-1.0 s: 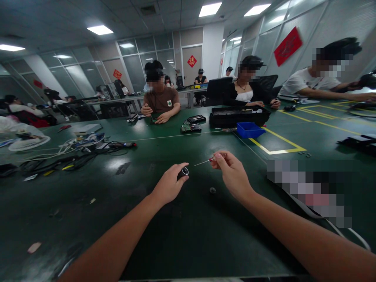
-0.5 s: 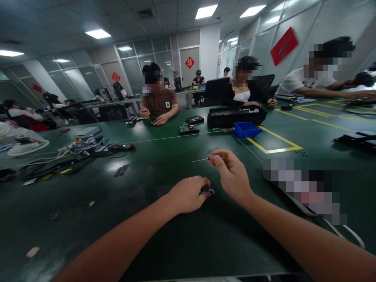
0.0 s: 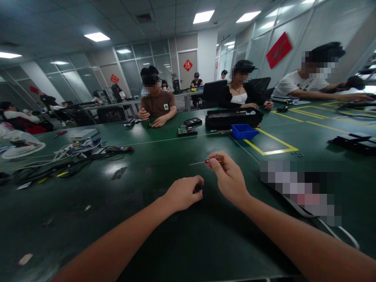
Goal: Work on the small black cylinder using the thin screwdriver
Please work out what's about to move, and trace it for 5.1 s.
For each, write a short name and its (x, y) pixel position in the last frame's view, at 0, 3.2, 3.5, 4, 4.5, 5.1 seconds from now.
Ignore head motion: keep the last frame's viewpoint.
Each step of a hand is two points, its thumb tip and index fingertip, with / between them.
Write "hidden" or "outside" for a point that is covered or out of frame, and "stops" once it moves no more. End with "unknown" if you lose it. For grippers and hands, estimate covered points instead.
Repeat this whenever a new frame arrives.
small black cylinder: (198, 188) hidden (135, 164) (184, 183) (181, 181) (179, 178)
thin red-handled screwdriver: (206, 161) (201, 165) (202, 166) (205, 170) (201, 171) (200, 169)
right hand: (211, 159)/(208, 157) (205, 163)/(203, 162) (205, 164)/(202, 163) (208, 162)/(206, 165) (203, 166)/(202, 170) (205, 164)/(202, 164)

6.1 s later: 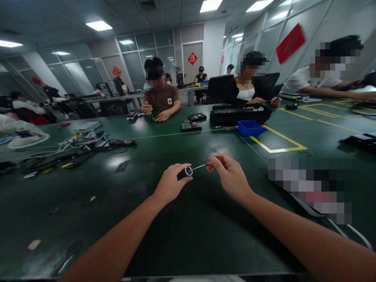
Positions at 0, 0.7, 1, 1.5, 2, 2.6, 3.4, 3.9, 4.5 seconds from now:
thin red-handled screwdriver: (207, 164) (204, 171) (205, 172) (208, 169) (206, 164) (208, 164) (205, 166) (207, 166) (209, 166)
small round cylinder insert: (189, 171) (186, 169) (187, 171) (191, 175) (189, 172) (190, 173) (190, 174) (190, 174) (196, 177)
right hand: (211, 157)/(208, 161) (203, 170)/(209, 175) (203, 171)/(210, 178) (211, 161)/(207, 165) (210, 158)/(208, 158) (212, 156)/(209, 160) (208, 164)/(206, 163) (210, 162)/(207, 163) (211, 161)/(208, 162)

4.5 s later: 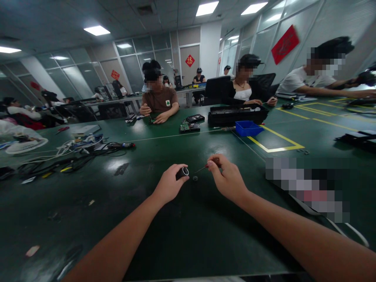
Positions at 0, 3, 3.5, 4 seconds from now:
small black cylinder: (182, 173) hidden hidden (56, 195)

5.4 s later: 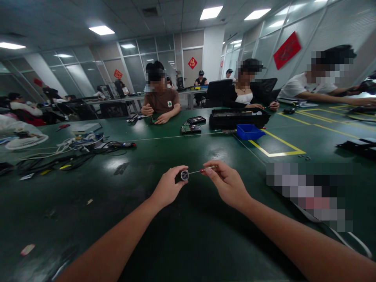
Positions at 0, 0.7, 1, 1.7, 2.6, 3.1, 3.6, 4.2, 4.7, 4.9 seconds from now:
right hand: (207, 170)/(203, 167) (208, 165)/(207, 170) (205, 168)/(210, 175) (206, 170)/(201, 173) (214, 157)/(212, 162) (210, 162)/(208, 164) (207, 171)/(204, 171) (208, 169)/(200, 159) (213, 158)/(211, 163) (212, 161)/(209, 164)

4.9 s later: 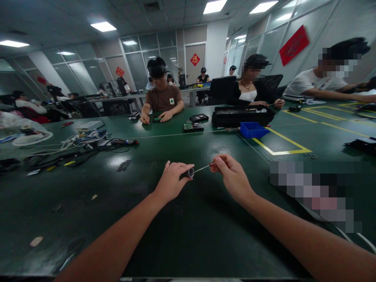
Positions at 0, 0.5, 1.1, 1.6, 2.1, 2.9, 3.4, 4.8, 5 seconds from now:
right hand: (215, 158)/(212, 161) (210, 164)/(210, 165) (213, 164)/(207, 162) (218, 154)/(214, 161) (217, 156)/(212, 159) (215, 158)/(211, 161) (214, 162)/(211, 163) stops

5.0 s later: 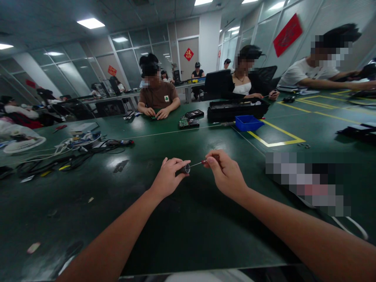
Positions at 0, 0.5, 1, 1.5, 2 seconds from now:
small black cylinder: (183, 170) (183, 169) (183, 170) (182, 167) (187, 161)
thin red-handled screwdriver: (204, 162) (203, 162) (205, 159) (209, 156) (213, 152)
small round cylinder insert: (187, 168) (187, 168) (188, 169) (192, 163) hidden
left hand: (186, 173)/(191, 161) (187, 173)/(190, 162) (187, 173)/(191, 161) (185, 172)/(187, 164) (193, 165)/(191, 162)
right hand: (208, 158)/(205, 159) (207, 159)/(204, 158) (212, 150)/(208, 154) (216, 148)/(212, 152) (223, 144)/(216, 147)

